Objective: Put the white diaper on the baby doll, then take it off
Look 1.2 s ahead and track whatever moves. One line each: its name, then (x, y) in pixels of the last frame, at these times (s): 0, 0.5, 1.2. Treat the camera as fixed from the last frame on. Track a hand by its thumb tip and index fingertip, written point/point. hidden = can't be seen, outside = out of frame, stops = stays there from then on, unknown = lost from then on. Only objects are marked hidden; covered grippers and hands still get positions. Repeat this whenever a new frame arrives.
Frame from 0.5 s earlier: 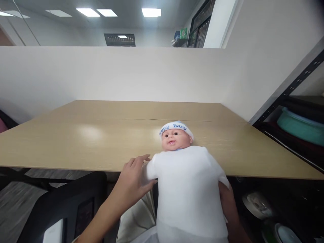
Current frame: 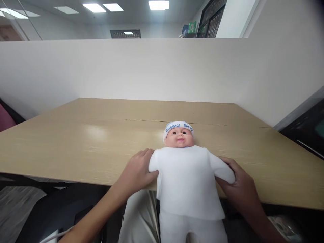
baby doll in white outfit: (188, 199) (173, 160) (168, 128)
left hand: (154, 170)/(156, 161) (153, 145)/(149, 144) (154, 123)/(151, 118)
right hand: (214, 171)/(213, 161) (194, 147)/(192, 144) (183, 124)/(183, 120)

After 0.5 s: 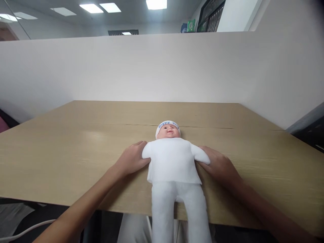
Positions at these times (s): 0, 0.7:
baby doll in white outfit: (175, 174) (169, 134)
left hand: (152, 157)/(147, 155) (153, 128)/(150, 122)
right hand: (199, 157)/(196, 153) (185, 129)/(185, 124)

